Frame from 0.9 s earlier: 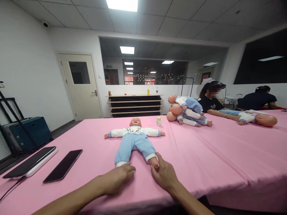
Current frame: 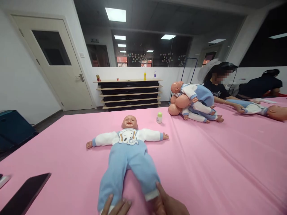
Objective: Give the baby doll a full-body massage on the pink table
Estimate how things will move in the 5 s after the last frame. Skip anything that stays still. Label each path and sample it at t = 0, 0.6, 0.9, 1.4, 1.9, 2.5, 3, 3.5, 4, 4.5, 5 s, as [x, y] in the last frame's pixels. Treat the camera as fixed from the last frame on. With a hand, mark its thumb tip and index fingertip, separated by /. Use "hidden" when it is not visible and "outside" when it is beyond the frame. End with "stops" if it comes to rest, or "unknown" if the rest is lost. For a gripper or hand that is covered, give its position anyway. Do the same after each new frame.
right hand: [157, 208]/[153, 184] [156, 159]/[157, 149] [140, 141]/[145, 135] [125, 148]/[126, 136] [130, 147]/[131, 136] [135, 143]/[135, 136] stops

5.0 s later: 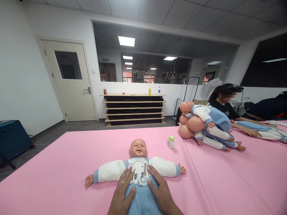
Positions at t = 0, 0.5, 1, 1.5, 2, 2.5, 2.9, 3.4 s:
left hand: [134, 185]/[136, 171] [134, 186]/[135, 171] [133, 186]/[135, 171] [133, 185]/[134, 171] [132, 186]/[131, 170] stops

